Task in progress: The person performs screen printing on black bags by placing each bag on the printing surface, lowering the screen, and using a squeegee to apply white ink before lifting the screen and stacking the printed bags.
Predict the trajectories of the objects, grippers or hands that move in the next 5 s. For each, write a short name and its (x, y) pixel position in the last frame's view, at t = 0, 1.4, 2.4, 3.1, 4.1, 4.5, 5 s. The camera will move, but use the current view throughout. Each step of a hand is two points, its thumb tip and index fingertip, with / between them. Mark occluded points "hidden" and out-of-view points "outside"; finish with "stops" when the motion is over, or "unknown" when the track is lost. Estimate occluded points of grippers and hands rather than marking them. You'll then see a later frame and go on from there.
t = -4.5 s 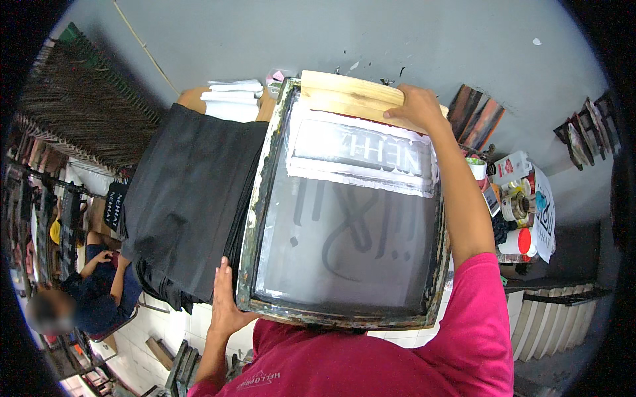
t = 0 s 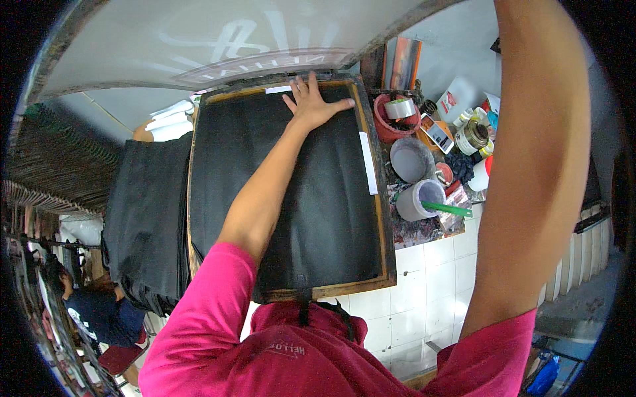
wooden squeegee: hidden (272, 83) (284, 112) (280, 87) (279, 108) (282, 146) (280, 103)
left hand: (353, 107)/(311, 74) (188, 251)/(186, 242) (179, 251)/(184, 238) (180, 248)/(182, 236) (231, 121)/(225, 115) (229, 159)/(222, 145) (206, 273)/(176, 232)

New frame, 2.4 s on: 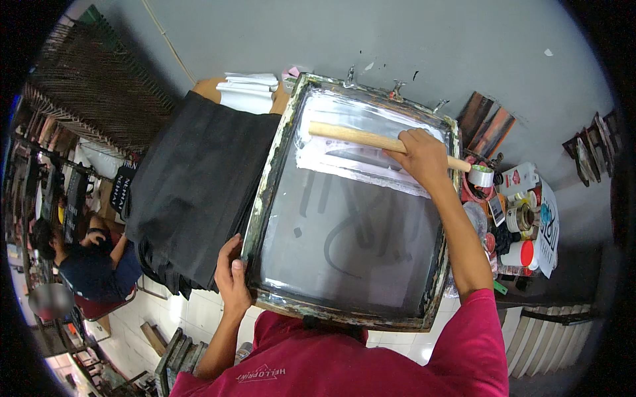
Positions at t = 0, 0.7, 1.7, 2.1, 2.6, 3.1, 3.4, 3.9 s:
screen printing frame: (353, 203) (356, 203) (355, 203) (355, 203) (355, 203) (355, 204) (360, 202) (361, 90)
wooden squeegee: (390, 145) (387, 113) (381, 135) (373, 176) (383, 130) (379, 103) (391, 107) hidden
left hand: (235, 259)/(236, 239) (237, 255)/(236, 237) (331, 130)/(323, 119) (318, 172)/(314, 153) (257, 286)/(230, 231) (264, 303)/(227, 252) (263, 310)/(202, 260) (158, 153)/(134, 111)
right hand: (384, 155)/(403, 146) (379, 128)/(396, 110) (393, 151)/(417, 144) (398, 187)/(411, 178) (400, 146)/(413, 136) (395, 113)/(408, 93) (454, 111)/(471, 89) (590, 218)/(584, 189)

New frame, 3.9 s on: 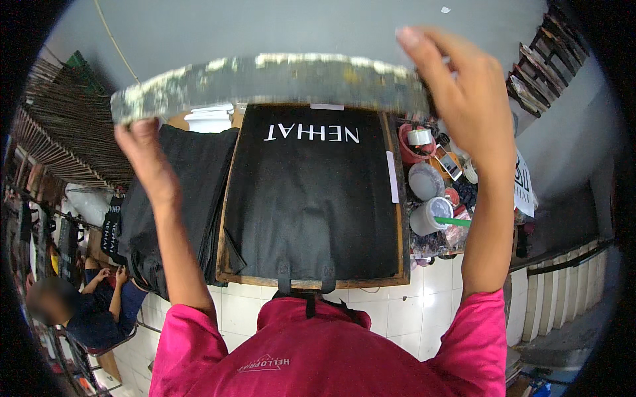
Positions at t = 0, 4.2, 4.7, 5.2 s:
screen printing frame: (278, 81) hidden hidden (319, 59)
black tote bag: (184, 198) (311, 195) (311, 196) (340, 187)
left hand: (154, 120)/(135, 111) (379, 149)/(348, 113) (382, 149)/(348, 112) (317, 101)/(317, 90)

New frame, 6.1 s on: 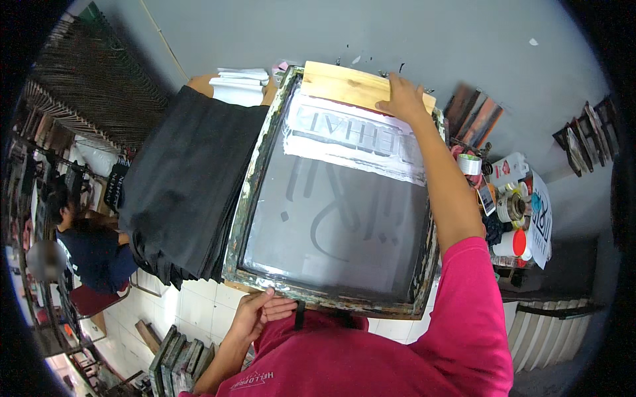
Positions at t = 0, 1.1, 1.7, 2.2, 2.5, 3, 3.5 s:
wooden squeegee: (368, 90) (368, 98) (372, 102) (364, 149) (363, 162) (366, 99) (368, 90)
left hand: (269, 287)/(284, 297) (256, 271)/(260, 293) (321, 98)/(315, 86) (308, 145)/(306, 130) (290, 174)/(286, 139) (256, 300)/(222, 240) (255, 292)/(207, 250)
right hand: (383, 100)/(395, 79) (379, 112)/(388, 99) (376, 118)/(401, 113) (378, 161)/(400, 155) (390, 178)/(393, 167) (382, 117)/(395, 103) (413, 91)/(428, 69)

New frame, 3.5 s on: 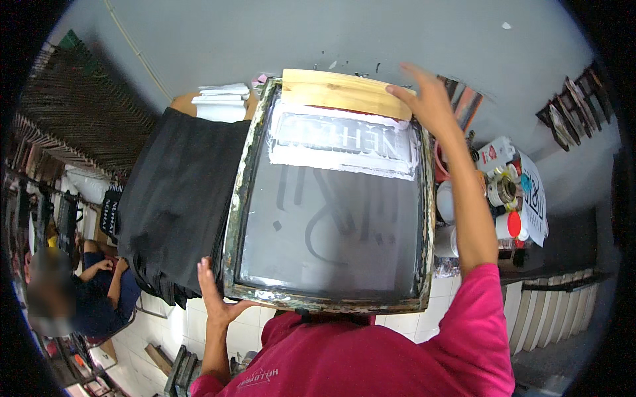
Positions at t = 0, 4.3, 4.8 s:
black tote bag: (179, 194) (337, 204) (351, 205)
left hand: (258, 303)/(206, 268) (414, 163)/(385, 116) (417, 187)/(413, 160)

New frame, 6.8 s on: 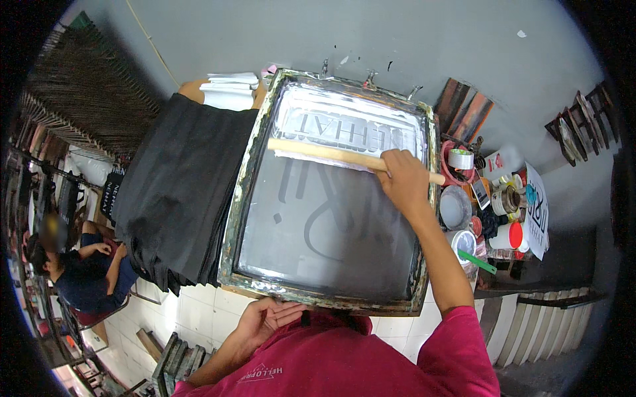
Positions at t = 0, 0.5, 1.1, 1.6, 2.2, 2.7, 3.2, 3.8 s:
screen printing frame: (336, 189) (336, 189) (334, 189) (334, 189) (334, 189) (335, 192) (336, 189) (354, 45)
wooden squeegee: (356, 160) (355, 140) (354, 93) (360, 124) (353, 161) (360, 96) (359, 91) hidden
left hand: (278, 304)/(294, 304) (265, 297)/(282, 305) (306, 85)/(301, 72) (308, 120)/(301, 110) (275, 186)/(257, 149) (254, 299)/(215, 246) (252, 301)/(189, 254) (205, 108)/(149, 81)
right hand: (377, 170)/(385, 163) (378, 150)/(377, 141) (366, 108)/(388, 99) (367, 137)/(394, 130) (381, 174)/(385, 162) (373, 113)/(386, 95) (411, 89)/(426, 64) unknown

